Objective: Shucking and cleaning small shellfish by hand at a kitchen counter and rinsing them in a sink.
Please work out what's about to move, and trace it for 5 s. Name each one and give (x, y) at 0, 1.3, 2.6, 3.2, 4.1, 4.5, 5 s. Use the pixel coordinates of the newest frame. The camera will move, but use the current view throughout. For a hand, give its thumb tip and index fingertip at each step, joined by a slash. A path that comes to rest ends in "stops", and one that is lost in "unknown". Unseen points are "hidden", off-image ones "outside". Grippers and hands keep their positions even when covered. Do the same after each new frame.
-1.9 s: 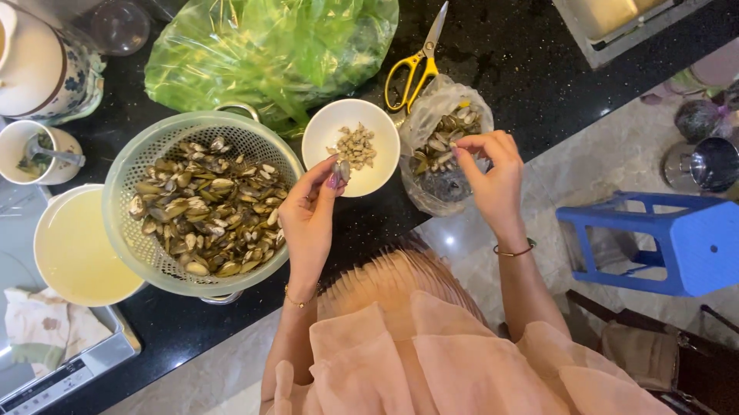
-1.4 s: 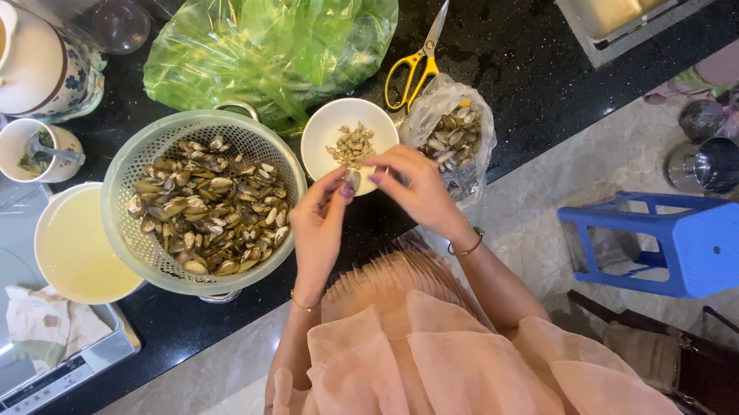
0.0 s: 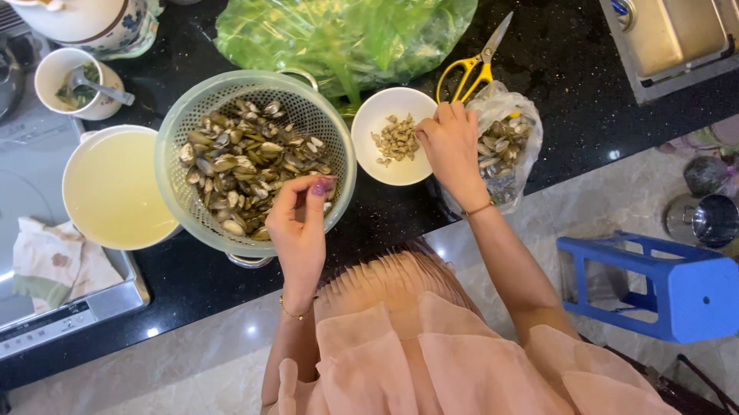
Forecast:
left hand: (318, 185)/(323, 181) (399, 172)/(400, 162) (393, 170)/(396, 163) (394, 172)/(396, 166) stops
right hand: (417, 133)/(420, 131) (418, 169)/(416, 165) (410, 173)/(413, 168) (411, 172)/(408, 164) (416, 175)/(418, 171) stops

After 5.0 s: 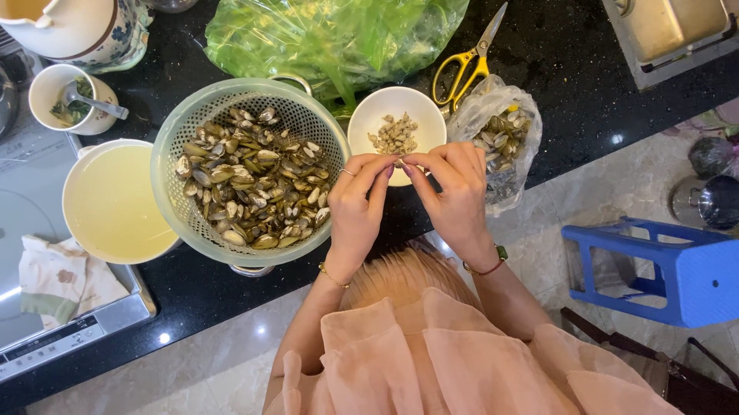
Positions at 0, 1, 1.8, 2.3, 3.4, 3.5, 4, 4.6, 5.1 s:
small piece of clam meat: (397, 163) (403, 161) (406, 163) (408, 165) (403, 167) (401, 167) (405, 168) (488, 167) (585, 145)
left hand: (389, 172)/(394, 158) (397, 172)/(396, 164) (397, 174)/(400, 165) (397, 176)/(402, 165) (392, 175)/(400, 166) (390, 174)/(399, 167) (393, 176)/(401, 169) (478, 174)/(483, 167) (571, 153)/(575, 148)
right hand: (407, 168)/(409, 160) (416, 164)/(414, 161) (414, 164)/(411, 158) (418, 159)/(412, 159) (415, 164)/(412, 162) (413, 163)/(410, 163) (416, 165)/(411, 166) (498, 166)/(490, 164) (626, 194)/(616, 183)

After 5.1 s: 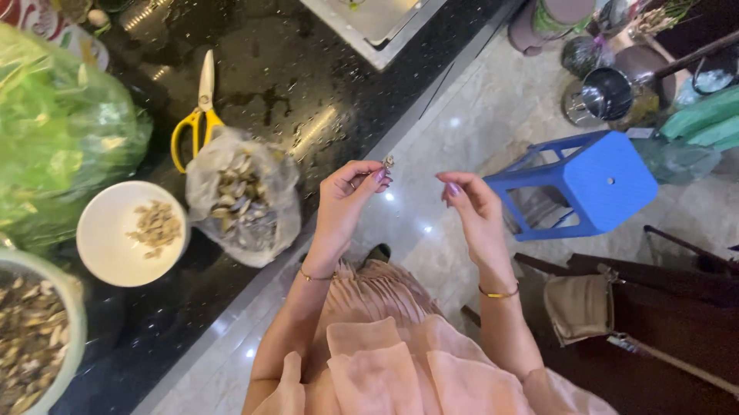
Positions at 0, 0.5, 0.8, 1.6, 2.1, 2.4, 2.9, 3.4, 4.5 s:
small piece of clam meat: (388, 161) (417, 101) (408, 73) outside outside outside outside outside outside
left hand: (378, 176)/(382, 167) (410, 113)/(412, 107) (403, 83)/(406, 78) outside outside outside outside outside outside
right hand: (449, 189)/(440, 180) (503, 169)/(495, 161) (477, 121)/(473, 106) outside outside outside outside outside outside

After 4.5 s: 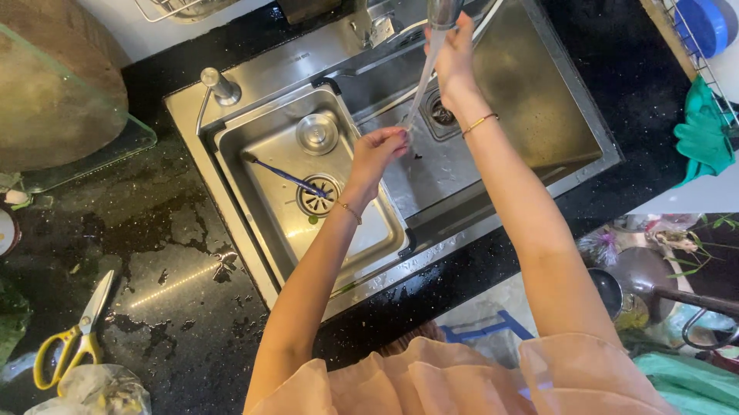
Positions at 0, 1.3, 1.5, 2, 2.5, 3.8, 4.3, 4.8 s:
small piece of clam meat: (408, 130) (365, 153) (377, 145) (384, 133) (398, 128) (407, 109) (401, 102) (386, 103)
metal tap handle: (380, 31) (380, 31) (350, 48) (355, 37) (377, 32) stops
left hand: (400, 137)/(404, 132) (357, 164)/(361, 159) (369, 155)/(375, 151) (377, 143)/(380, 139) (388, 137)/(393, 133) (400, 120)/(402, 115) (392, 108)/(397, 104) (376, 111)/(381, 108)
right hand: (440, 26)/(445, 19) (366, 44)/(357, 29) (367, 41)/(358, 28) (355, 36)/(358, 33) (376, 30)/(382, 30) (397, 64)/(394, 53) (399, 84)/(392, 80) (388, 48)/(384, 42)

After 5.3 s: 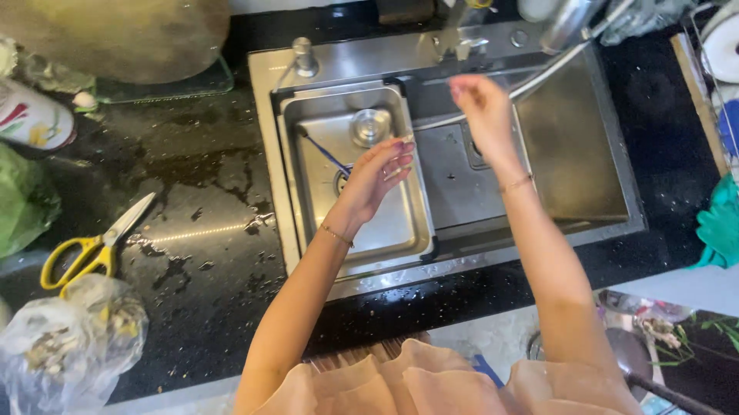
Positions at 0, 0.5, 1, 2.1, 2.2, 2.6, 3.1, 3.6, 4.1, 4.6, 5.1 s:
small piece of clam meat: (408, 139) (315, 184) (220, 215) (132, 275) (116, 281) outside hidden hidden hidden hidden hidden
left hand: (395, 148)/(403, 144) (310, 194)/(320, 186) (210, 227)/(232, 217) (123, 279)/(129, 275) (108, 289)/(116, 285) outside outside outside outside outside outside
right hand: (455, 91)/(452, 82) (322, 194)/(317, 180) (220, 225)/(220, 218) (131, 253)/(130, 248) (112, 256)/(112, 251) (32, 291)/(33, 281) (46, 274)/(58, 274) (37, 285)/(43, 279) outside outside outside

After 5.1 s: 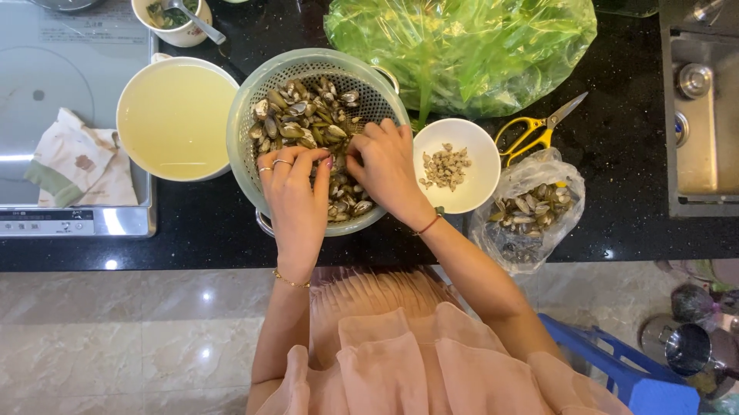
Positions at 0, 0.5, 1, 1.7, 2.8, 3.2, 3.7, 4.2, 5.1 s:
small brown clam: hidden (356, 149) (357, 139) (372, 147) (383, 150) (380, 157) (469, 199) hidden hidden
left hand: (328, 161)/(323, 155) (345, 156)/(334, 138) (353, 155)/(346, 131) (360, 154)/(358, 143) (370, 160)/(372, 148) (367, 160)/(370, 149) (439, 198)/(443, 180) (341, 166)/(340, 157) (342, 173)/(337, 160)
right hand: (349, 158)/(354, 155) (369, 152)/(374, 151) (370, 160)/(371, 150) (386, 144)/(388, 133) (388, 157)/(396, 137) (451, 166)/(453, 154) (480, 203)/(482, 193) (541, 217)/(544, 199) (372, 154)/(378, 152)

